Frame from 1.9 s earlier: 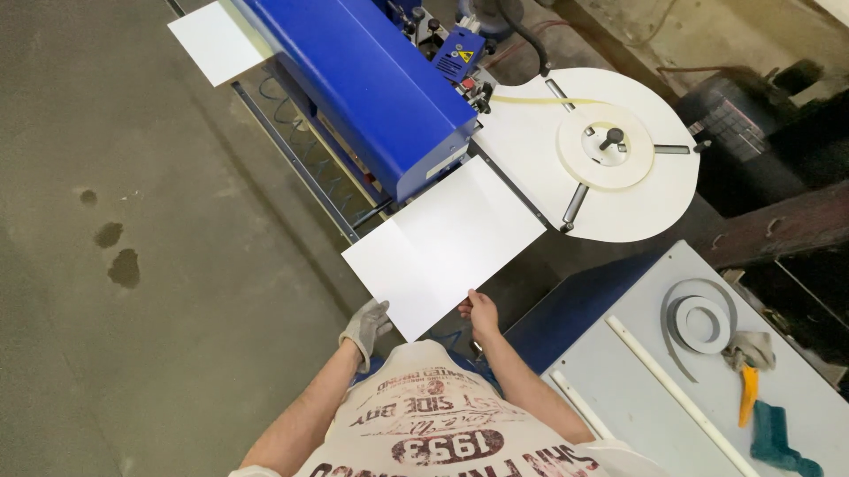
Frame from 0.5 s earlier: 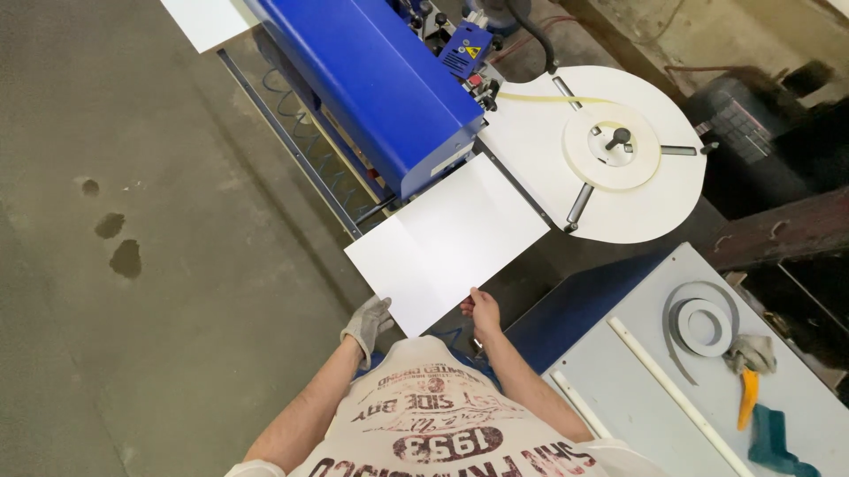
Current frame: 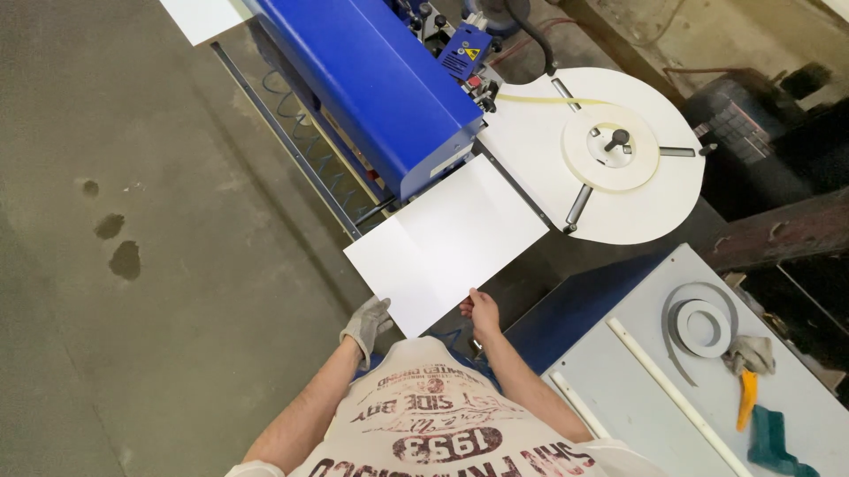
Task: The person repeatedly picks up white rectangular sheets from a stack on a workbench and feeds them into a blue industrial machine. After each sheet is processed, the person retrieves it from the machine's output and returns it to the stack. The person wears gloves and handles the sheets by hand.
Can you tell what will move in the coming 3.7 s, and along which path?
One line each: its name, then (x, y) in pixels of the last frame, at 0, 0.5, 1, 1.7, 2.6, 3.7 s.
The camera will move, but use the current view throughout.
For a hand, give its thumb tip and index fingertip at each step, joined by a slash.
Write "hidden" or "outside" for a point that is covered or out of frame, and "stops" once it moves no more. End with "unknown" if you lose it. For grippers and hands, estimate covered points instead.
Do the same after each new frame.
white rectangular sheet: (447, 244) (446, 243) (443, 242) (429, 225) (416, 218) (305, 116)
left hand: (390, 298)/(385, 295) (391, 296)/(385, 291) (386, 295)/(381, 290) (374, 269)/(367, 266) (297, 274)/(299, 266) (166, 133)/(176, 132)
right hand: (472, 289)/(469, 294) (472, 287)/(468, 293) (468, 285)/(465, 290) (453, 265)/(449, 272) (451, 246)/(450, 252) (233, 87)/(239, 95)

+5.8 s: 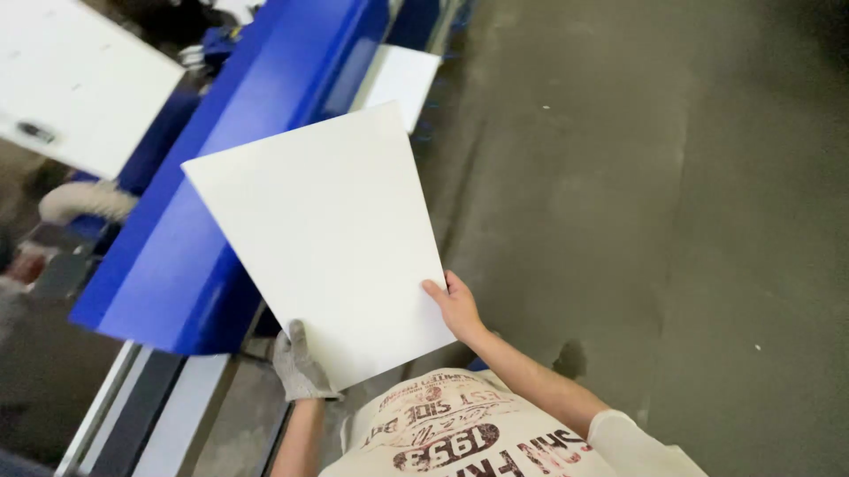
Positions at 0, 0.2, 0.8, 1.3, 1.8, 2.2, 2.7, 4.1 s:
white rectangular sheet: (325, 238) (449, 185) (582, 54) outside outside outside outside outside
left hand: (294, 329)/(304, 333) (405, 252)/(406, 253) (523, 77)/(515, 97) outside outside outside outside outside
right hand: (425, 283)/(427, 283) (527, 231)/(527, 239) (622, 102)/(620, 114) outside outside outside outside outside

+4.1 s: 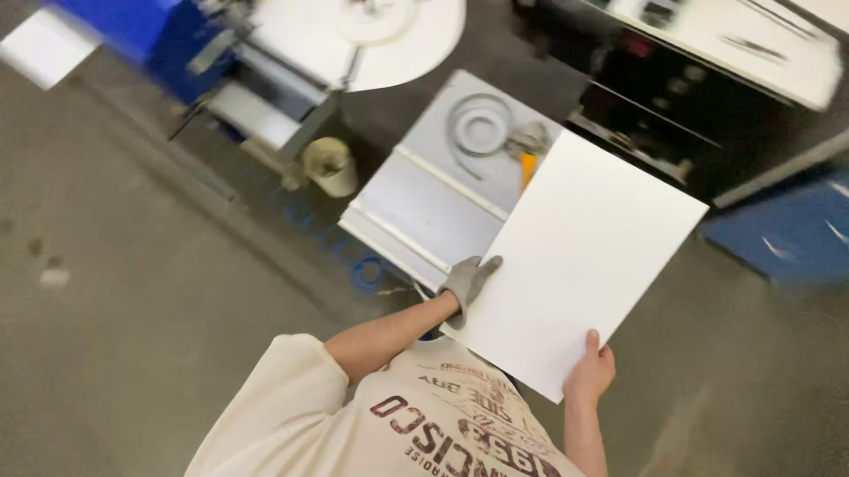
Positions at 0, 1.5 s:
white rectangular sheet: (573, 262) outside
left hand: (499, 257)/(488, 278) outside
right hand: (594, 335)/(585, 350) outside

